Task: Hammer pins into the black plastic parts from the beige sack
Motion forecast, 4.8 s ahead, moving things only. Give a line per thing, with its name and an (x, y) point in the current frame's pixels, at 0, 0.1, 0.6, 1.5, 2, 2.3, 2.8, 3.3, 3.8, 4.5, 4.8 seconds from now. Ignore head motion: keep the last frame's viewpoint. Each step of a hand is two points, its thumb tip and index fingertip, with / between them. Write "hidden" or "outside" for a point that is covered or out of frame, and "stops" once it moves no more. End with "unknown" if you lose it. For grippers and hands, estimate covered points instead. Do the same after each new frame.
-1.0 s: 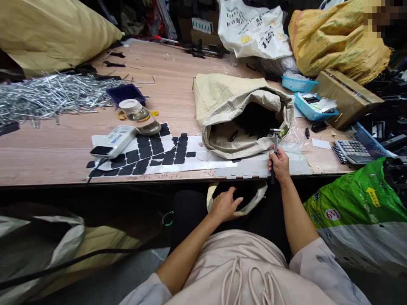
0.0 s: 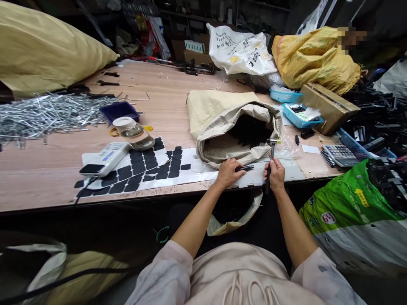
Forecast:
small hammer: (272, 159) (268, 166) (256, 177) (260, 163) (268, 156) (267, 156) (269, 156) (268, 155) (264, 169) (258, 173) (255, 176)
black plastic part: (244, 169) (244, 169) (242, 169) (243, 166) (243, 202) hidden hidden hidden hidden hidden hidden
left hand: (244, 173)/(243, 170) (244, 172)/(243, 169) (245, 172)/(244, 169) (242, 170)/(241, 167) (240, 202)/(240, 199) (245, 187)/(246, 184) (248, 145)/(248, 143) (241, 171)/(243, 168) (244, 169)/(243, 168) stops
right hand: (270, 160)/(267, 157) (266, 171)/(263, 165) (260, 184)/(256, 176) (262, 165)/(257, 162) (265, 153)/(264, 155) (265, 153)/(263, 156) (267, 152)/(265, 155) (266, 152)/(264, 155) (266, 176)/(263, 171) (261, 180)/(257, 174) (258, 182)/(255, 176)

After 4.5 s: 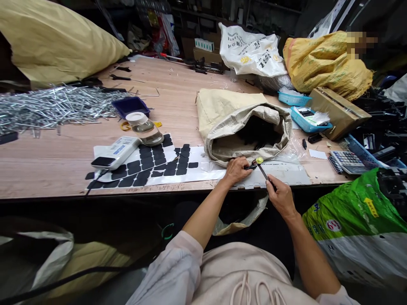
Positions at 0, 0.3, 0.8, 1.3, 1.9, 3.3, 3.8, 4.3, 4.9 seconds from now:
small hammer: (265, 175) (261, 178) (274, 163) (273, 161) (274, 160) (266, 177) (268, 167) (273, 159) (276, 159)
black plastic part: (249, 167) (247, 167) (251, 178) hidden hidden hidden hidden hidden hidden
black plastic part: hidden hidden hidden hidden hidden (249, 168) (249, 168) (252, 195) hidden
left hand: (250, 169)/(248, 170) (250, 169)/(249, 170) (253, 180)/(251, 179) (251, 178)/(250, 179) (247, 142)/(248, 137) (250, 170)/(250, 170) (250, 171)/(250, 170) (253, 195)/(252, 193) (257, 145)/(257, 144)
right hand: (267, 182)/(263, 175) (264, 184)/(261, 177) (273, 163)/(268, 163) (271, 164)/(267, 165) (272, 164)/(268, 164) (268, 185)/(265, 179) (268, 173)/(266, 169) (271, 158)/(268, 163) (276, 159)/(271, 161)

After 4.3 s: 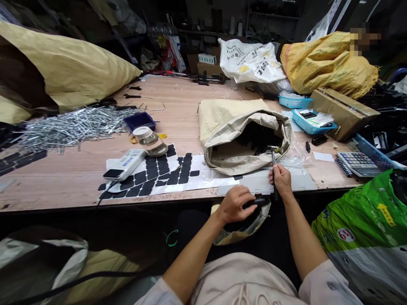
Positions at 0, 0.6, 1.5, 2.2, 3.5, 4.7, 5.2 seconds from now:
small hammer: (274, 164) (278, 164) (277, 166) (268, 183) (275, 165) (281, 167) (271, 181)
black plastic part: hidden hidden (252, 174) (252, 172) (253, 201) hidden hidden
left hand: (254, 203)/(254, 201) (257, 150)/(258, 150) (253, 177)/(254, 173) (253, 176)/(255, 173) (250, 203)/(252, 199) (253, 177)/(254, 174) (255, 176)/(255, 174)
right hand: (272, 164)/(269, 168) (277, 164)/(273, 166) (276, 168)/(272, 169) (269, 189)/(266, 186) (274, 166)/(271, 169) (279, 171)/(276, 171) (272, 189)/(269, 184)

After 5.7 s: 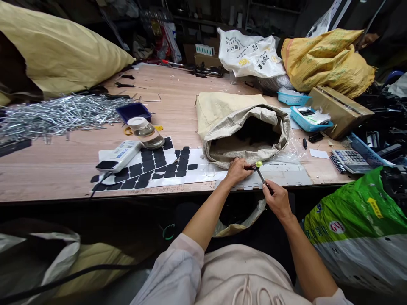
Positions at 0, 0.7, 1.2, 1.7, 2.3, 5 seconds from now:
small hammer: (262, 179) (271, 157) (271, 156) (272, 155) (275, 161) (271, 158)
left hand: (252, 170)/(253, 170) (254, 178)/(255, 175) (252, 163)/(252, 161) (249, 143)/(247, 142) (251, 170)/(251, 168) (239, 146)/(238, 138)
right hand: (265, 185)/(262, 181) (271, 155)/(269, 160) (271, 155)/(268, 162) (272, 154)/(268, 160) (275, 163)/(271, 164) (271, 157)/(270, 161)

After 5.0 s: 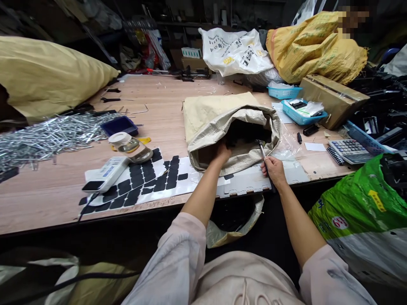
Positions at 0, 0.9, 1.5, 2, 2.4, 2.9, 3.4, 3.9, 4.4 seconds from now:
small hammer: (264, 158) (264, 158) (270, 160) (265, 173) (262, 174) (266, 160) stops
black plastic part: hidden (250, 163) (246, 169) (248, 168) (247, 168) (248, 170) (242, 212) hidden hidden
left hand: (231, 149)/(230, 140) (249, 164)/(249, 151) (247, 171)/(247, 168) (246, 171)/(248, 168) (246, 171)/(248, 168) (246, 172)/(247, 169) (240, 217)/(244, 213) (230, 148)/(234, 142) (253, 172)/(260, 159)
right hand: (263, 157)/(262, 161) (264, 157)/(262, 160) (269, 161)/(268, 162) (267, 180)/(265, 176) (264, 182)/(262, 177) (266, 160)/(265, 162) stops

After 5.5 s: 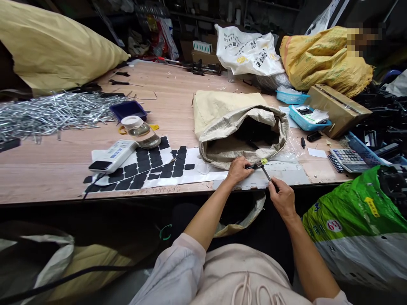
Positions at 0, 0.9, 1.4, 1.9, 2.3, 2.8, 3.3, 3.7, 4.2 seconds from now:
small hammer: (267, 175) (276, 159) (276, 158) (276, 159) (276, 158) (272, 165) (267, 174) (264, 175) (276, 158)
left hand: (252, 169)/(253, 167) (255, 173)/(254, 171) (239, 151)/(237, 146) (234, 140)/(234, 134) (255, 168)/(256, 164) (251, 169)/(254, 158) (250, 169)/(254, 154) (251, 169)/(253, 151) (253, 169)/(257, 163)
right hand: (271, 182)/(268, 178) (276, 159)/(274, 162) (275, 160)/(273, 163) (276, 159)/(273, 163) (276, 159)/(274, 163) (272, 170)/(270, 169) (271, 180)/(268, 175) (266, 180)/(264, 177) (275, 158)/(273, 161)

